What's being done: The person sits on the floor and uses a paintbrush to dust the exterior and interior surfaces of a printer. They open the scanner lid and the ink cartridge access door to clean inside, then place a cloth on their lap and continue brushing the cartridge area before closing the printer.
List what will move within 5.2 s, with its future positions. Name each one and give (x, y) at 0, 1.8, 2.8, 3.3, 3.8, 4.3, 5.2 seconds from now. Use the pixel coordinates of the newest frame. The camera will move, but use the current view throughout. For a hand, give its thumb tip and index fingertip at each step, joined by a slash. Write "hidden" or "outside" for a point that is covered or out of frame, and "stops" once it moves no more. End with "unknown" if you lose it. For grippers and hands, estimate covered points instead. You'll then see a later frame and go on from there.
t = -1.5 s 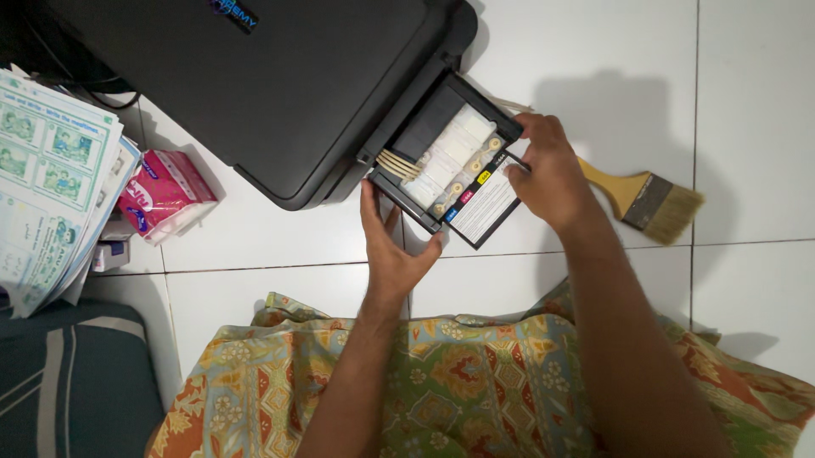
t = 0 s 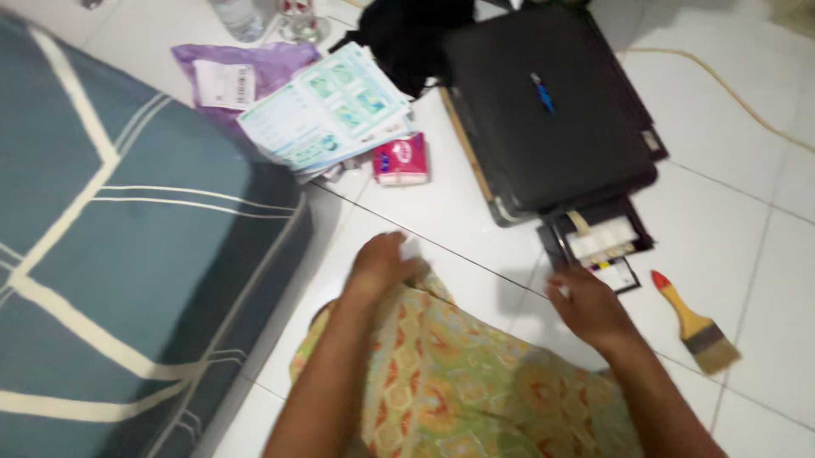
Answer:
pink tissue pack: (400, 159) (400, 159) (404, 161) (459, 254) (498, 283) (515, 311) (498, 303)
white tissue sheet: hidden hidden hidden hidden (511, 281) (553, 312) (620, 332)
left hand: (425, 251)/(410, 233) (341, 159)/(341, 153) (375, 163)/(368, 155) (452, 231)/(448, 228) (481, 262)/(481, 253) (512, 302)/(525, 290) (616, 329)/(612, 315)

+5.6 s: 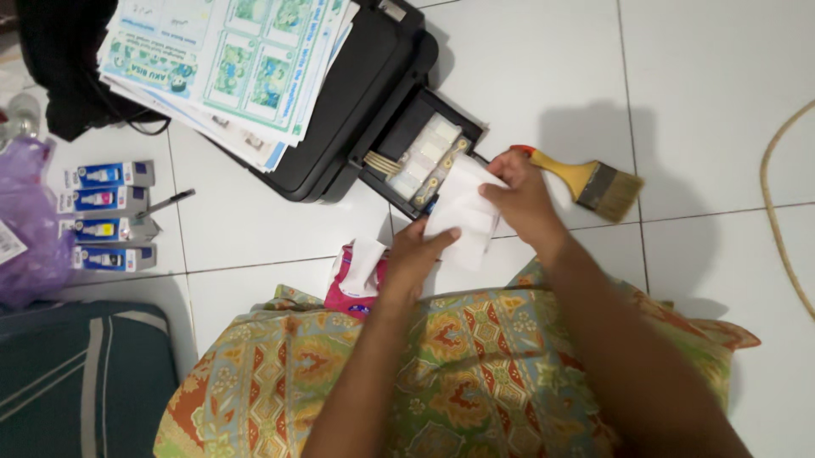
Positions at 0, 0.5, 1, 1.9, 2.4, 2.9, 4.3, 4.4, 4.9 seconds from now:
white tissue sheet: (465, 211) (457, 204) (465, 190) (458, 198) (449, 208) (433, 205) stops
Epson 664 black ink box: (112, 258) (112, 258) (112, 258) (112, 258) (112, 258) (112, 258) (93, 263) (119, 262) (318, 243)
left hand: (458, 233)/(450, 225) (442, 239)/(405, 228) (483, 237)/(465, 211) (469, 245)/(446, 212) (467, 266)/(448, 228) (344, 262)/(341, 248) (53, 289)/(52, 280) (54, 286)/(48, 278) (278, 231)/(250, 197)
right hand: (480, 189)/(488, 171) (487, 183)/(486, 169) (476, 212)/(464, 184) (465, 201)/(465, 168) (472, 197)/(464, 177) (422, 238)/(412, 226) (126, 271)/(126, 251) (157, 270)/(151, 248) (322, 290)/(341, 255)

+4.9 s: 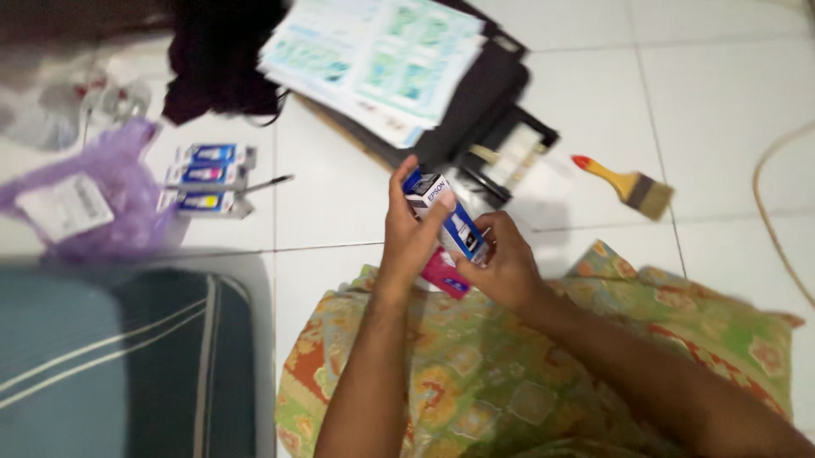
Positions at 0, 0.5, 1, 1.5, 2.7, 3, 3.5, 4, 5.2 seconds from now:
white tissue sheet: (528, 201) (528, 201) (526, 192) (525, 200) (536, 205) (554, 209) stops
Epson 664 black ink box: (450, 216) (481, 258) (496, 256) (486, 266) (495, 257) (525, 235) (465, 227) (429, 215) (447, 226)
left hand: (437, 194)/(411, 164) (518, 281)/(516, 241) (537, 273)/(526, 212) (527, 266)/(516, 208) (535, 271)/(531, 221) (557, 250)/(554, 201) (476, 246)/(463, 190) (445, 234)/(432, 195) (456, 242)/(446, 199)
right hand: (453, 256)/(475, 227) (534, 245)/(535, 225) (555, 196)/(553, 186) (556, 200)/(547, 179) (564, 189)/(561, 176) (586, 241)/(587, 219) (476, 254)/(468, 206) (424, 242)/(406, 192) (442, 244)/(450, 206)

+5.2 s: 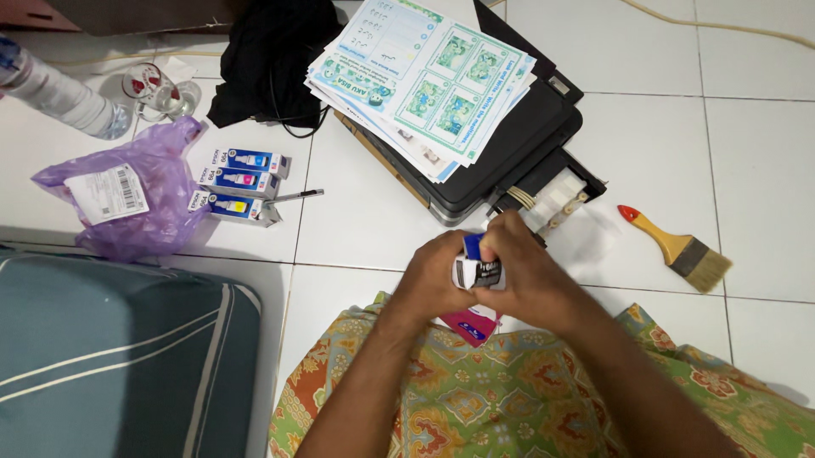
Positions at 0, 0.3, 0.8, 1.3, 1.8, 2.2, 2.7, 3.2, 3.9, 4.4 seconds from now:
Epson 664 black ink box: (478, 265) (479, 252) (496, 200) (503, 240) (487, 253) (474, 246) (451, 211) (447, 220) (415, 206) (399, 244)
black ink bottle in clear wrapper: hidden hidden hidden hidden hidden hidden hidden (509, 219) (526, 158) (519, 180)
left hand: (489, 285)/(480, 242) (450, 225)/(479, 192) (443, 139)/(504, 134) (450, 157)/(510, 150) (487, 210)/(500, 161) (476, 234)/(486, 189) (461, 232)/(463, 179) (461, 239)/(465, 188) (419, 230)/(411, 177) (406, 246)/(419, 212)
right hand: (475, 288)/(487, 252) (489, 218)/(484, 172) (554, 106)/(526, 62) (549, 136)/(526, 87) (556, 219)/(515, 156) (532, 250)/(538, 217) (513, 228)/(506, 208) (501, 229)/(497, 206) (623, 128)/(613, 126) (605, 132)/(594, 128)

